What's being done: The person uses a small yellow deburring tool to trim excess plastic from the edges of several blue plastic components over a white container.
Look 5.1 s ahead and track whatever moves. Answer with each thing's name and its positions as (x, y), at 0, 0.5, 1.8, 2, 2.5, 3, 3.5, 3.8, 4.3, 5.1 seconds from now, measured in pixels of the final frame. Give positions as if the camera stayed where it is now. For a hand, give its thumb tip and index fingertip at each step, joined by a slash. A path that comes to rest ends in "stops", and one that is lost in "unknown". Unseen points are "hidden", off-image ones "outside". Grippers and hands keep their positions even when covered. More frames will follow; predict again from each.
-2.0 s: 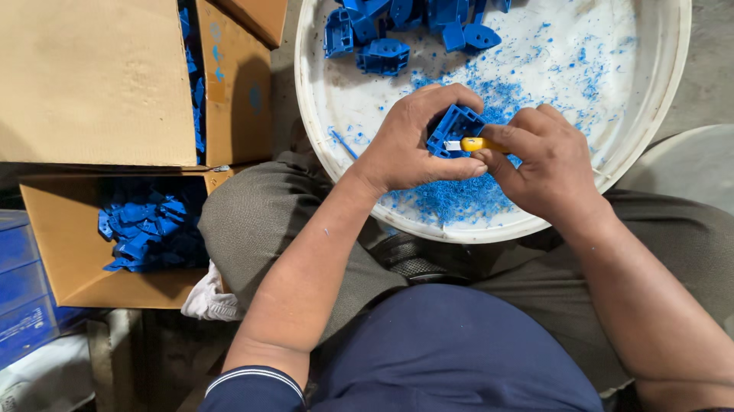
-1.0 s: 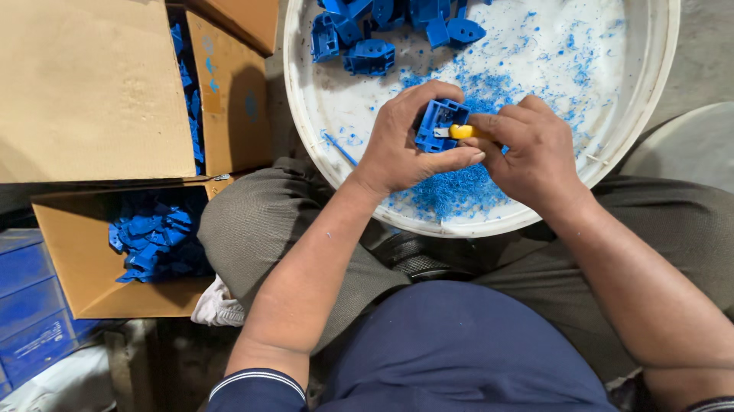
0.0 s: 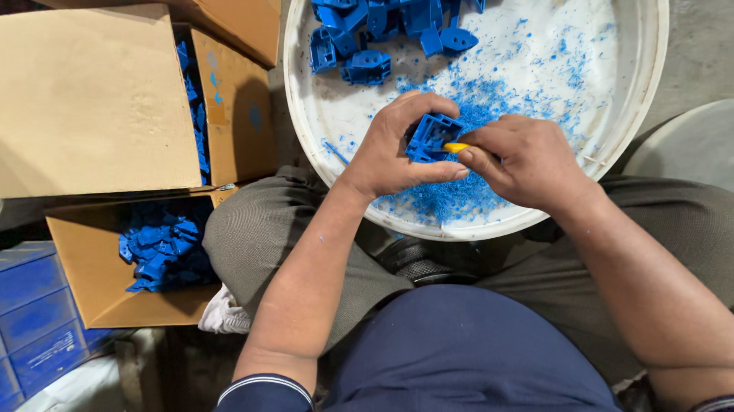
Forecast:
yellow deburring knife: (458, 148) (462, 149) (439, 144) (490, 103) (484, 146) (485, 151) (483, 162) (471, 165) (458, 183) (468, 165)
blue plastic component: (434, 138) (419, 135) (436, 150) (436, 151) (437, 156) (441, 154) (430, 157) (439, 159) (435, 159) (436, 166)
left hand: (461, 175)/(455, 118) (445, 166)/(438, 121) (457, 146)/(437, 93) unknown
right hand: (459, 154)/(465, 144) (472, 165)/(476, 155) (434, 174)/(437, 126) (458, 142)/(469, 98) (457, 168)/(461, 144) (457, 180)/(467, 159) (490, 166)/(477, 151) (474, 167)/(471, 159) (464, 183)/(464, 180) (472, 164)/(473, 165)

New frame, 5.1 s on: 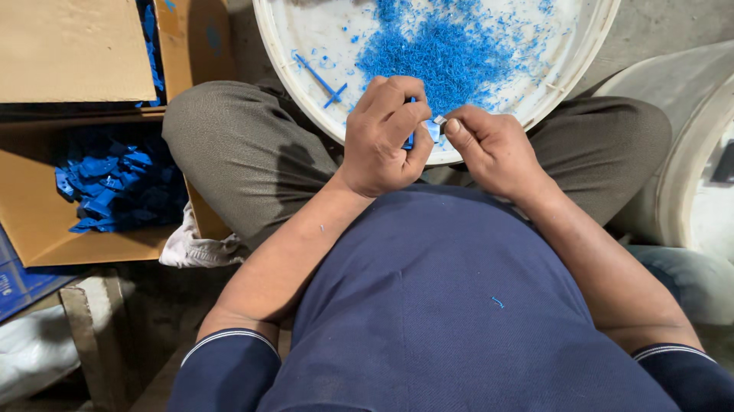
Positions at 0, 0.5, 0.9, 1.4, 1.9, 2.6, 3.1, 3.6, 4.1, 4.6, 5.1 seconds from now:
yellow deburring knife: (442, 127) (461, 122) (456, 128) (451, 135) (453, 140) (484, 110) outside outside outside (491, 119) (483, 83)
blue plastic component: (411, 124) (401, 116) (413, 144) (414, 149) (415, 149) (306, 140) hidden hidden hidden hidden hidden
blue plastic component: hidden hidden hidden hidden hidden outside outside outside outside (402, 103) (382, 101)
left hand: (422, 122)/(425, 114) (403, 105)/(400, 99) (414, 115)/(414, 111) (419, 117)/(421, 115) (420, 116)/(422, 114) (299, 117)/(300, 116) (237, 119)/(228, 115) (390, 115)/(377, 102) (401, 105)/(387, 73) (466, 73)/(458, 41) (439, 83)/(434, 58)
right hand: (446, 126)/(445, 129) (466, 128)/(452, 120) (423, 147)/(446, 124) (421, 144)/(455, 139) (425, 146)/(460, 146) (463, 120)/(458, 111) outside outside outside (472, 92)/(477, 88) (466, 83)/(469, 80)

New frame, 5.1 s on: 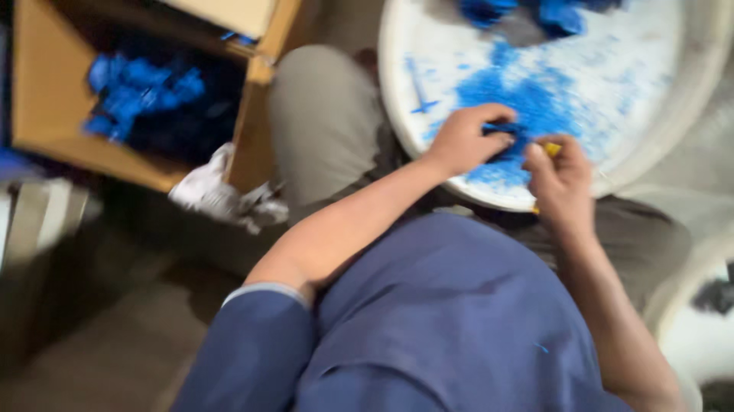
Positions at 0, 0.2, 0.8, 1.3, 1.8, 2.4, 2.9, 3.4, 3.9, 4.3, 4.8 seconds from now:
yellow deburring knife: (549, 152) (541, 144) (515, 148) (512, 150) (513, 151) (510, 158) (501, 162) (508, 153) (506, 158) (508, 155) (506, 161)
blue plastic component: (505, 137) (525, 128) (534, 133) (531, 137) (528, 139) (529, 139) (528, 135) (530, 136) (536, 136) stops
left hand: (510, 137)/(514, 117) (492, 127)/(504, 121) (511, 111)/(504, 122) (512, 118)/(505, 125) (513, 119)/(506, 126) (515, 120)/(506, 128) (511, 114)/(504, 120) stops
right hand: (535, 147)/(538, 145) (543, 144)/(532, 131) (469, 173)/(508, 146) (470, 173)/(510, 154) (469, 173)/(512, 156) (472, 169)/(512, 159) (470, 164)/(506, 164) (468, 164)/(513, 158) (468, 164)/(510, 162) (472, 162)/(510, 156) (471, 166)/(512, 168)

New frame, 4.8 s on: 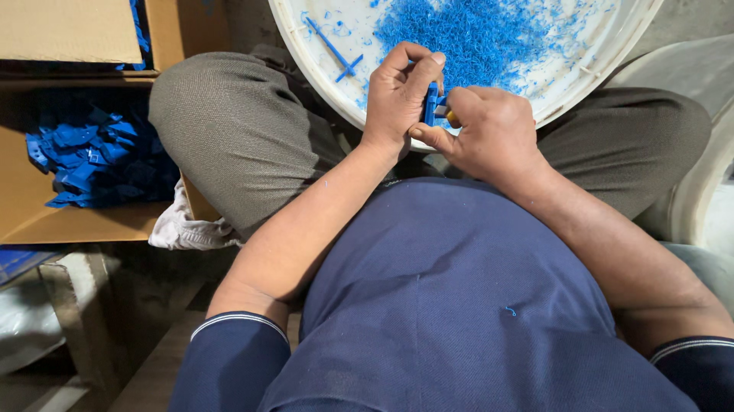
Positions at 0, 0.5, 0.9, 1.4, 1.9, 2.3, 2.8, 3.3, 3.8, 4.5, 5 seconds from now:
yellow deburring knife: (451, 117) (450, 132) (454, 138) (461, 123) (464, 102) (458, 88) (461, 85) (456, 95) (458, 94) (453, 103) (454, 110)
blue plastic component: (432, 104) (430, 109) (423, 151) (426, 142) (425, 108) (428, 96) (429, 95) (430, 97) (432, 97) (434, 98) (433, 87)
left hand: (440, 60)/(434, 69) (431, 67)/(426, 77) (427, 122)/(424, 134) (420, 116)/(429, 116) (410, 85)/(421, 87) (417, 48)/(414, 82) (421, 45)/(420, 80) (427, 42)/(425, 77) (429, 44)/(424, 79) (432, 49)/(423, 81) (429, 44)/(419, 70)
right hand: (413, 135)/(462, 122) (414, 138)/(460, 134) (430, 149)/(445, 139) (447, 130)/(447, 127) (433, 133)/(457, 108) (409, 134)/(450, 91) (411, 133)/(458, 85) (410, 136)/(458, 100) (412, 135)/(459, 96) (408, 139)/(458, 111) (424, 113)/(459, 119)

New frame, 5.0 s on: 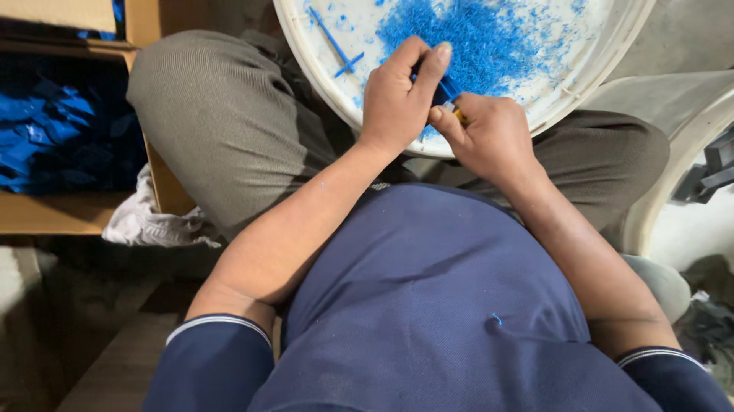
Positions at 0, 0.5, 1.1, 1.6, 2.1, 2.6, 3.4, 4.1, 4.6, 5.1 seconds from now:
yellow deburring knife: (458, 114) (465, 94) (462, 98) (460, 107) (456, 109) hidden hidden hidden (465, 121) (476, 86)
blue plastic component: (442, 92) (444, 69) (443, 69) (440, 67) (423, 96) (429, 96) (426, 102) (427, 102) (432, 99) (424, 93)
left hand: (443, 50)/(428, 74) (433, 64)/(427, 67) (436, 75)/(428, 74) (446, 73)/(434, 78) (424, 39)/(419, 73) (435, 45)/(419, 78) (435, 47)/(421, 80) (438, 48)/(422, 81) (442, 51)/(424, 80) (433, 46)/(427, 69)
right hand: (429, 115)/(461, 123) (426, 109)/(463, 108) (430, 103)/(464, 105) (434, 103)/(465, 114) (464, 100)/(444, 104) (442, 111)/(440, 103) (440, 112)/(440, 106) (441, 112)/(440, 108) (442, 113)/(445, 102) (471, 91)/(462, 77)

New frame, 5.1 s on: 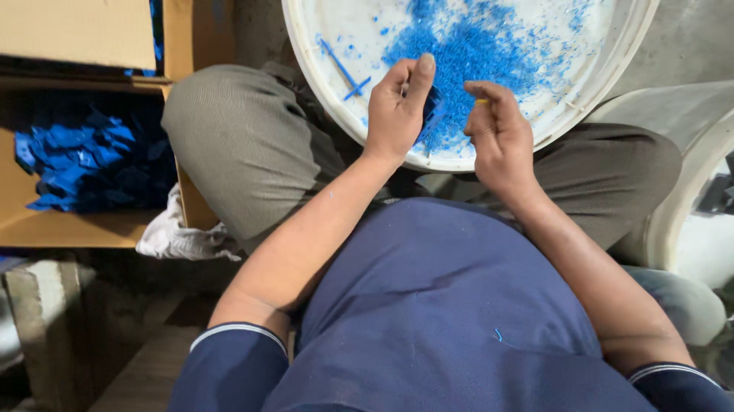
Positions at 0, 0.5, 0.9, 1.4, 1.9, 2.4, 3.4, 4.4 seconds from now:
yellow deburring knife: (481, 102) (467, 113) (463, 119) (460, 121) (458, 126) (457, 130) (457, 128) (456, 135)
left hand: (437, 65)/(433, 86) (445, 75)/(438, 96) (453, 77)/(439, 98) (449, 80)/(435, 101) (451, 79)/(436, 103) (450, 74)/(436, 98) (445, 68)/(434, 94) (441, 69)/(429, 97)
right hand: (476, 106)/(467, 93) (425, 149)/(457, 112) (425, 151)/(464, 125) (418, 165)/(462, 125) (418, 157)/(463, 130) (423, 152)/(459, 132) (422, 149)/(458, 129) (419, 152)/(459, 139)

